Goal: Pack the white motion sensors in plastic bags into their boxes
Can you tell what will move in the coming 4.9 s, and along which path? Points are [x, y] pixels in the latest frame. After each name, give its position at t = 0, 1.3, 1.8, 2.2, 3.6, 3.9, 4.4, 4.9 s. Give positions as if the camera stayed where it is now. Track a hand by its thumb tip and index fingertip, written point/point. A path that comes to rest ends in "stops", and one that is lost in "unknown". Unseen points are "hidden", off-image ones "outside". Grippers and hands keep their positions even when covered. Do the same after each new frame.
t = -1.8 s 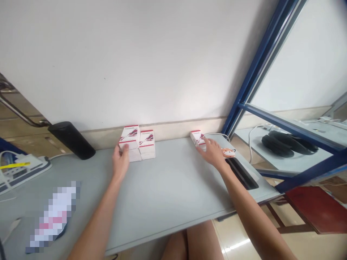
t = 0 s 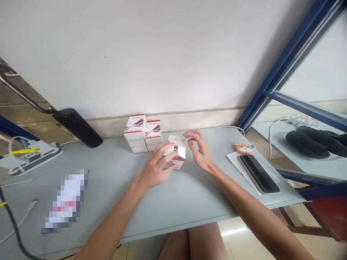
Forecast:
red and white sensor box: [177, 155] [169, 152] [169, 154] [166, 149] [170, 149] [171, 147] [179, 152] [184, 149]
small white mounting bracket: hidden hidden [188, 134] [188, 144] hidden hidden hidden hidden
left hand: [174, 162]/[180, 154] [172, 160]/[177, 156] [172, 159]/[173, 155] [170, 158]/[169, 159] [169, 156]/[173, 157] [171, 156]/[166, 140] [174, 159]/[181, 154] [174, 157]/[184, 152]
right hand: [188, 142]/[182, 138] [174, 158]/[169, 150] [193, 138]/[191, 135] [193, 142]/[190, 142] [188, 143]/[185, 141] [183, 145]/[180, 146] [183, 147]/[181, 145] [192, 137]/[191, 137]

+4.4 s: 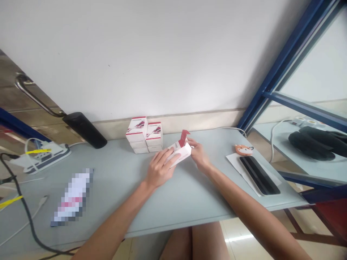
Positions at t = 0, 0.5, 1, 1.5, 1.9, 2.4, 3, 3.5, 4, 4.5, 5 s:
red and white sensor box: [178, 153] [183, 150] [188, 125] [181, 134] [175, 136] stops
white motion sensor: hidden hidden [219, 125] [211, 127] [178, 149] [175, 160] [176, 159] [172, 156] [175, 160] [178, 162] [175, 160]
clear plastic bag: hidden hidden [222, 126] [213, 127] [179, 149] [174, 153] [186, 134] [174, 132] stops
left hand: [172, 160]/[179, 155] [172, 158]/[182, 153] [180, 138]/[188, 128] [178, 145]/[186, 137] [176, 151]/[175, 146] [172, 151]/[180, 150] [170, 151]/[181, 150] [166, 156]/[174, 144] [171, 152]/[181, 152] [173, 157]/[183, 155] [171, 154]/[180, 151]
right hand: [182, 148]/[179, 146] [190, 138]/[190, 138] [221, 131]/[222, 125] [218, 130]/[221, 129] [190, 139]/[188, 139] [182, 141]/[182, 148] [205, 121]/[207, 121] [191, 131]/[187, 131] [201, 121]/[198, 128] [209, 124]/[209, 122] [196, 131]/[199, 135]

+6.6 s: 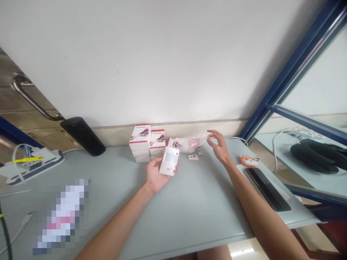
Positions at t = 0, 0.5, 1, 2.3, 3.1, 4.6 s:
white motion sensor: [169, 161] [174, 165] [172, 163] [180, 157] [167, 152] [176, 154]
clear plastic bag: [192, 142] [189, 146] [179, 141] [182, 152] [172, 152] [178, 164]
left hand: [164, 158]/[173, 154] [169, 161]/[178, 156] [167, 160]/[175, 152] [180, 168]/[177, 154] [170, 154]/[168, 147] [175, 159]/[170, 150]
right hand: [208, 139]/[208, 140] [206, 140]/[204, 140] [201, 139]/[202, 137] [185, 165]/[183, 160] [188, 149]/[189, 154] [190, 146]/[190, 148]

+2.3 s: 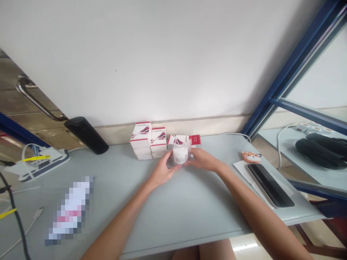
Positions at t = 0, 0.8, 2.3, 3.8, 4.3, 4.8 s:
red and white sensor box: [180, 141] [180, 141] [180, 141] [180, 141] [180, 141] [188, 141]
white motion sensor: [181, 154] [167, 149] [176, 151] [174, 162] [198, 142] [223, 132]
clear plastic bag: [181, 149] [170, 149] [177, 156] [172, 170] [197, 151] [227, 135]
left hand: [181, 164]/[178, 151] [170, 151]/[169, 144] [175, 156]/[170, 147] [176, 156]/[178, 149] [175, 157]/[177, 154] [189, 142]/[190, 135]
right hand: [185, 162]/[184, 157] [188, 146]/[190, 151] [189, 142]/[190, 145] [168, 176]/[177, 149] [186, 150]/[204, 130] [212, 132]/[234, 123]

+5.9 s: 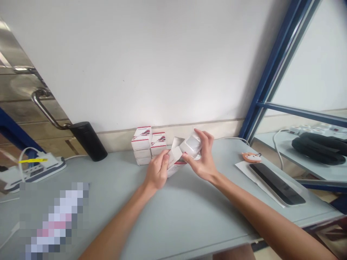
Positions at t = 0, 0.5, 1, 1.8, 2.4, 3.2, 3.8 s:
red and white sensor box: [175, 160] [174, 171] [176, 172] [178, 171] [166, 159] [185, 160] [174, 157]
small white mounting bracket: [195, 157] [195, 157] [195, 157] [195, 157] [195, 157] [195, 149] [195, 140]
left hand: [168, 155]/[174, 157] [164, 154]/[172, 158] [172, 161]/[171, 156] [174, 161]/[173, 152] [157, 152]/[155, 147] [182, 172]/[190, 164] [176, 161]/[171, 157]
right hand: [183, 155]/[194, 131] [181, 162]/[175, 160] [182, 157]/[177, 157] [183, 155]/[180, 156] [171, 173]/[175, 149] [193, 144]/[190, 147] [199, 145]/[195, 143]

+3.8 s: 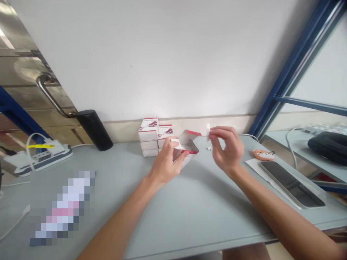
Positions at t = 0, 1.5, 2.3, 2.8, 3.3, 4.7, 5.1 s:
red and white sensor box: [184, 148] [183, 147] [186, 159] [187, 158] [187, 160] [164, 127] [165, 126]
tiny white mounting piece: [209, 148] [190, 142] hidden hidden hidden hidden hidden
left hand: [186, 153]/[181, 149] [182, 151]/[186, 147] [179, 148]/[170, 136] [182, 150]/[179, 142] [181, 151]/[183, 143] [143, 136]/[139, 131] [144, 134]/[142, 130]
right hand: [212, 137]/[207, 134] [195, 144]/[188, 140] [193, 146]/[194, 133] [193, 146]/[194, 139] [193, 150]/[192, 148] [161, 141]/[158, 135] [170, 129]/[171, 119]

